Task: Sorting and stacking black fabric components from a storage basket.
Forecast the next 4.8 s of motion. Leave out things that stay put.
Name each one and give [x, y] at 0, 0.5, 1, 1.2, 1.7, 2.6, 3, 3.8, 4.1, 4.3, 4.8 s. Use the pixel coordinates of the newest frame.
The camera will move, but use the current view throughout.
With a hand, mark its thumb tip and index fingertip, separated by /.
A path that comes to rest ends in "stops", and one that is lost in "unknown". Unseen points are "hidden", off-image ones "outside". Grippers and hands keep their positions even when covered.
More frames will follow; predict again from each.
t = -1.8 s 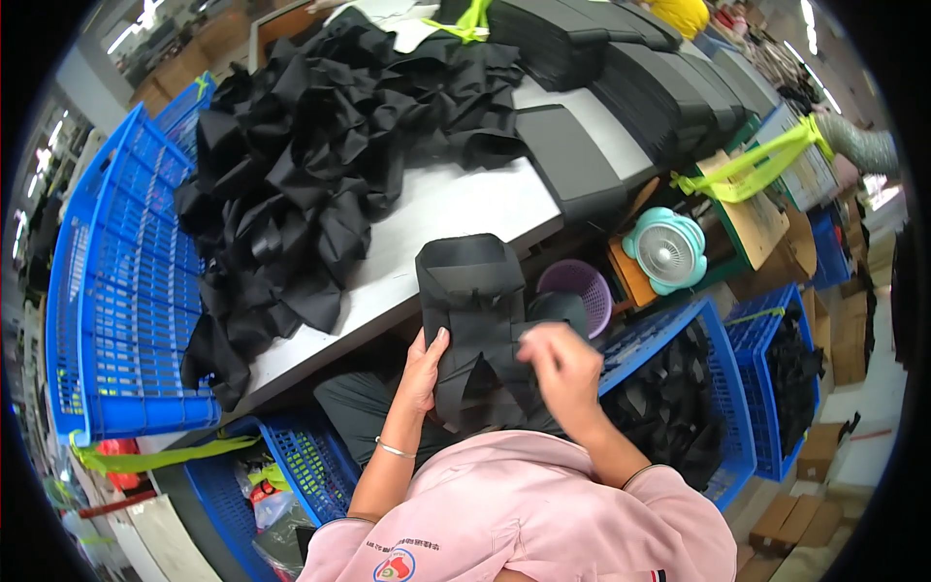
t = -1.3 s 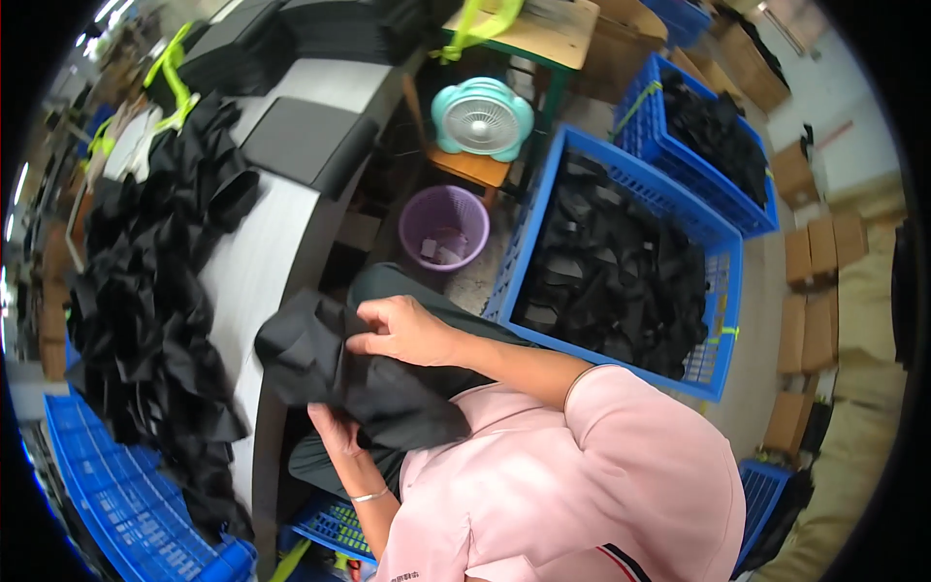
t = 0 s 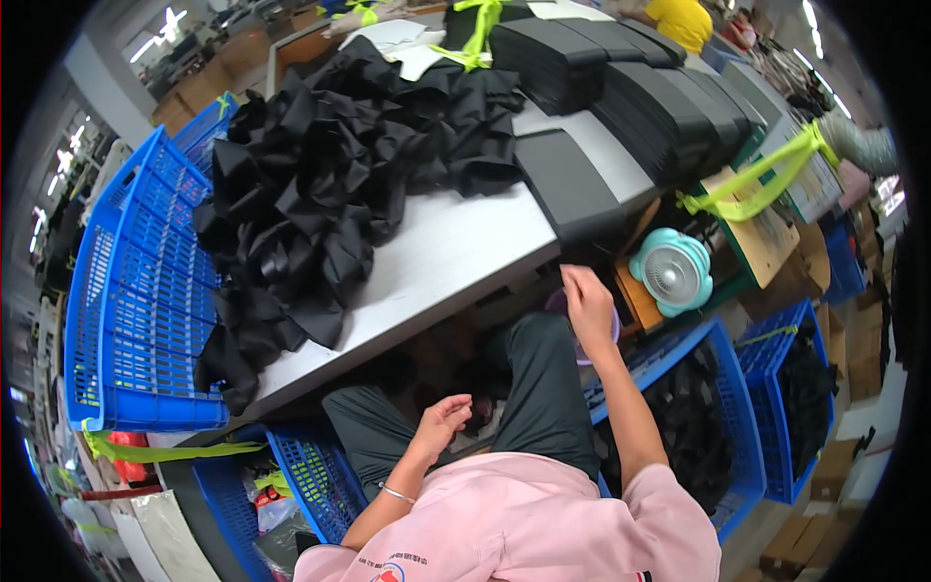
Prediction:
black fabric pouch: [483, 157] [479, 142] [490, 239] [485, 277] [497, 325] [408, 318] [480, 383] [465, 441] [425, 363] [434, 380] [457, 395]
left hand: [468, 409]/[471, 398] [451, 385]/[449, 364] [469, 300]/[482, 278] [502, 361]/[520, 346] [481, 375]/[489, 373] [369, 273]/[379, 278] [447, 351]/[449, 355] [539, 429]/[563, 381] [442, 328]/[441, 303] [456, 341]/[451, 305] [472, 397]/[475, 359]
right hand: [573, 278]/[571, 272] [523, 140]/[523, 134] [493, 330]/[494, 316] [475, 336]/[472, 319] [459, 284]/[451, 284] [531, 373]/[555, 344] [496, 350]/[491, 334] [419, 415]/[418, 408] [485, 378]/[482, 367] [498, 352]/[501, 345] [500, 314]/[502, 331]

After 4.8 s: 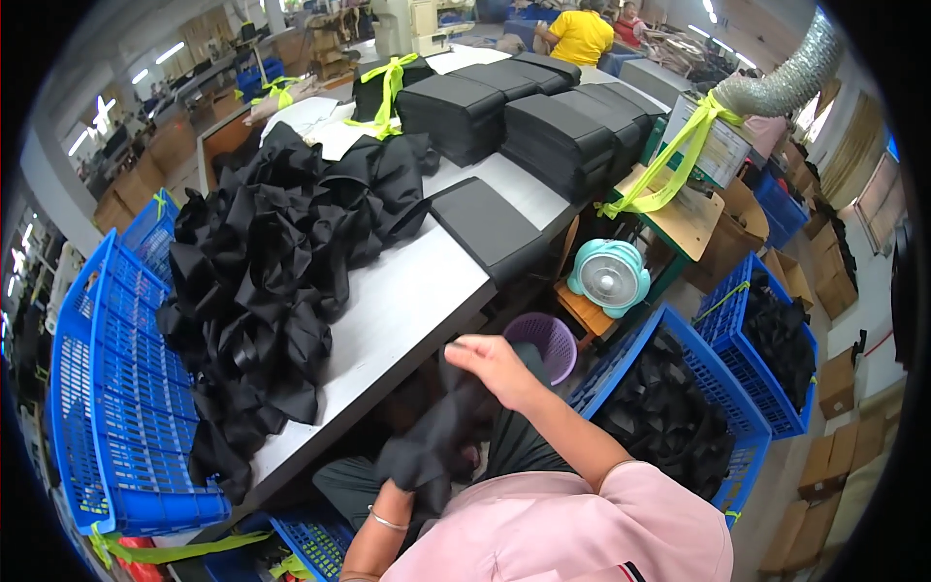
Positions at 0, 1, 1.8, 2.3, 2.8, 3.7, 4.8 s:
black fabric pouch: [433, 434] [380, 330] [399, 287] [391, 294] stops
black stiff insert sheet: [487, 224] [487, 224] [487, 224] [487, 224] [487, 224] [490, 197] [461, 393]
left hand: [449, 434]/[442, 401] [370, 370]/[380, 356] [366, 319]/[391, 314] [372, 312]/[399, 306] [357, 334]/[355, 326] [419, 384]/[415, 359] [388, 366]/[384, 355]
right hand: [452, 353]/[458, 369] [464, 293]/[454, 287] [422, 324]/[415, 319] [424, 319]/[421, 314] [443, 305]/[441, 296] [514, 233]/[516, 228] [488, 415]/[476, 398]

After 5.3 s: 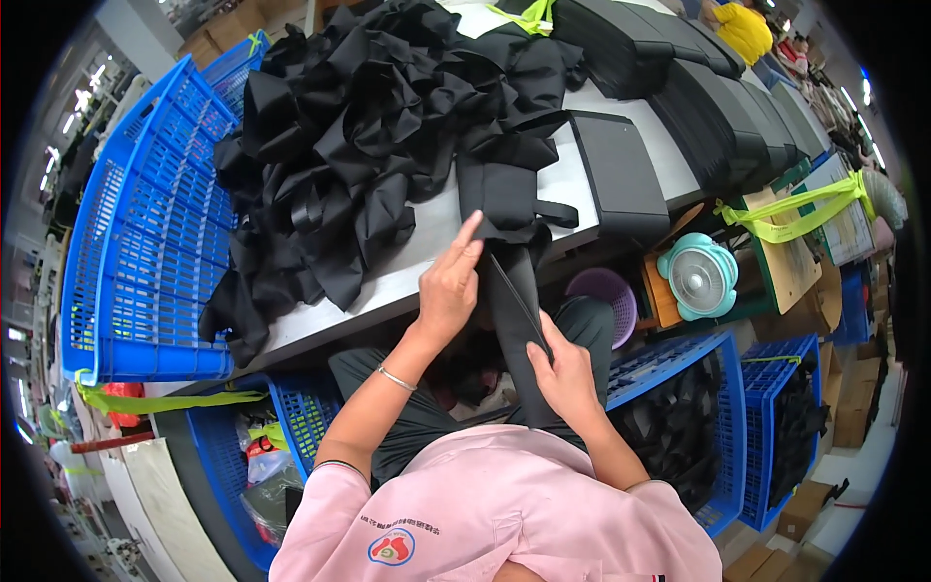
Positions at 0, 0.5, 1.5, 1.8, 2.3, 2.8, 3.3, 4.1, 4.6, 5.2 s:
black fabric pouch: [502, 196] [467, 210] [537, 245] [536, 245] [523, 251] [516, 243] [508, 231] [511, 242] [497, 322] [582, 381]
black stiff insert sheet: [521, 327] [508, 298] [527, 351] [536, 350] [536, 352] hidden hidden hidden hidden hidden
left hand: [465, 265]/[478, 241] [480, 310]/[500, 292] [498, 355]/[478, 301] [499, 334]/[504, 294] [508, 345]/[513, 309] [506, 344]/[501, 302] [454, 315]/[460, 292] [465, 314]/[454, 299] [460, 319]/[462, 307] [523, 341]/[541, 343]
right hand: [533, 348]/[537, 310] [507, 318]/[497, 285] [541, 290]/[539, 276] [553, 290]/[540, 274] [554, 296]/[533, 279] [537, 277]/[519, 267] [496, 296]/[493, 279] [489, 307]/[493, 293] [481, 409]/[477, 405] [609, 379]/[605, 380]

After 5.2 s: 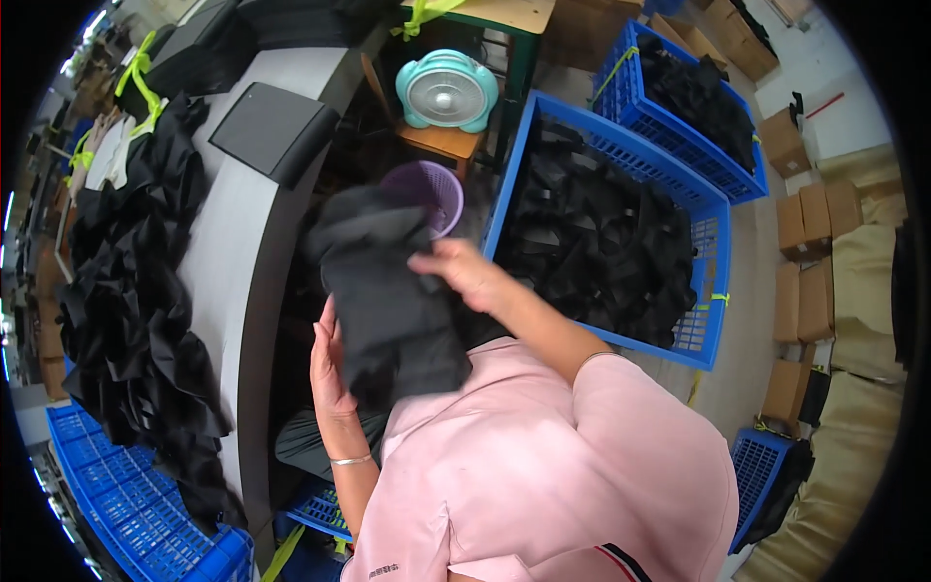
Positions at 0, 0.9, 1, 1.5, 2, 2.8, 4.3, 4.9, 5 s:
black fabric pouch: [177, 160] [177, 160] [177, 160] [182, 159] [185, 284] [220, 264] [308, 362] [321, 415] [331, 418]
left hand: [315, 328]/[340, 306] [353, 371]/[357, 360] [348, 374]/[351, 362] [307, 379]/[302, 363] [226, 303]/[215, 301] [255, 285]/[250, 274] [239, 375]/[250, 368] [231, 404]/[246, 401] [247, 400]/[266, 400]
right hand: [415, 266]/[418, 268] [291, 225]/[288, 220] [237, 217]/[233, 210] [186, 136]/[183, 134] [256, 292]/[240, 285] [292, 295]/[279, 295] [282, 363]/[272, 369] [324, 399]/[314, 360] [310, 386]/[307, 362]

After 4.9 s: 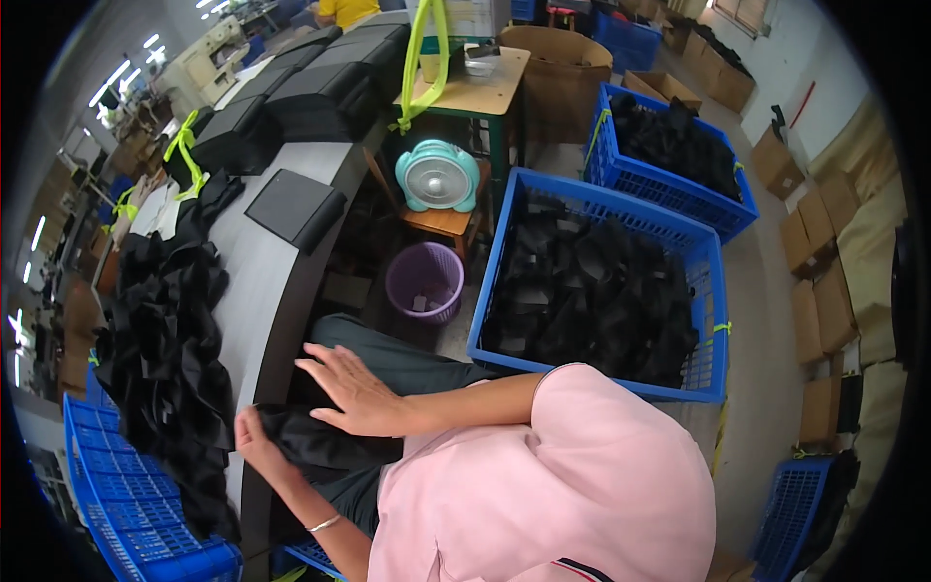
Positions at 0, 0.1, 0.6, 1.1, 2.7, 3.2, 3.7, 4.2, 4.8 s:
black fabric pouch: [320, 439] [324, 432] [370, 415] [308, 426] [256, 358] [248, 325] [238, 303] stops
left hand: [241, 410]/[255, 412] [254, 400]/[270, 406] [322, 387]/[316, 360] [252, 370]/[254, 352] [267, 372]/[267, 361] [244, 374]/[222, 372] [250, 333]/[239, 334] [267, 337]/[271, 323] [276, 348]/[269, 339]
right hand: [317, 408]/[312, 373] [306, 394]/[306, 374] [285, 434]/[295, 435] [331, 395]/[333, 402] [273, 302]/[277, 294] [281, 306]/[281, 310] [258, 310]/[257, 307] [295, 300]/[288, 295] [289, 295]/[282, 287]

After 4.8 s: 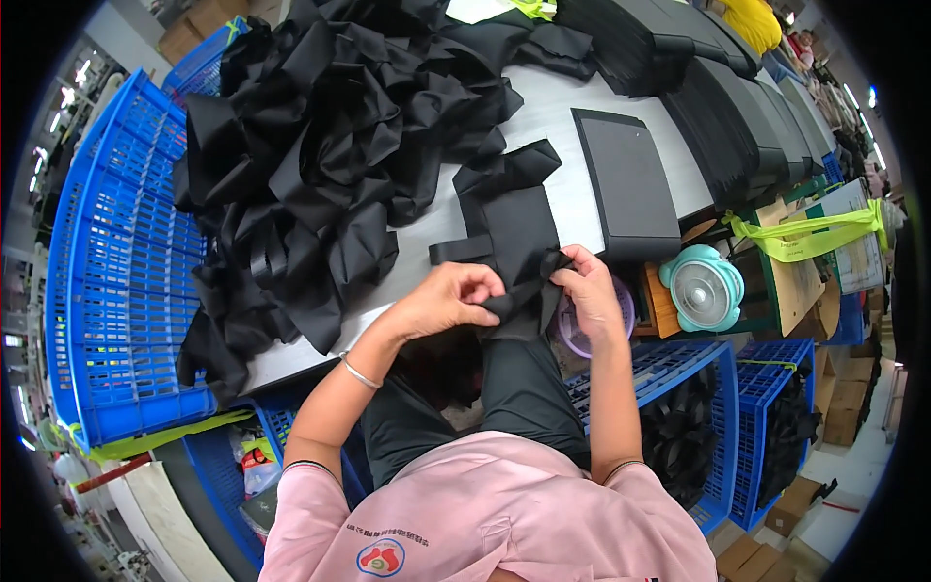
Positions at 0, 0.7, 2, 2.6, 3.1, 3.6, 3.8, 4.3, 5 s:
black fabric pouch: [512, 233] [506, 214] [509, 224] [509, 224] [509, 224] [509, 224] [505, 224] [549, 264] [557, 268]
black stiff insert sheet: [627, 180] [627, 180] [672, 155] [482, 351] [529, 348] [535, 352] [537, 358] [575, 348] [547, 368]
left hand: [495, 326]/[494, 302] [442, 251]/[442, 231] [504, 357]/[503, 312] [506, 404]/[533, 352] [494, 350]/[486, 321] [463, 313]/[460, 301] [458, 294]/[457, 279] [544, 371]/[564, 365] [502, 359]/[501, 319]
right hand: [552, 273]/[553, 254] [561, 247]/[569, 246] [664, 218]/[665, 217] [550, 408]/[545, 410] [561, 410]/[569, 376] [571, 404]/[578, 377] [567, 404]/[575, 375] [536, 345]/[542, 336] [573, 310]/[562, 291]

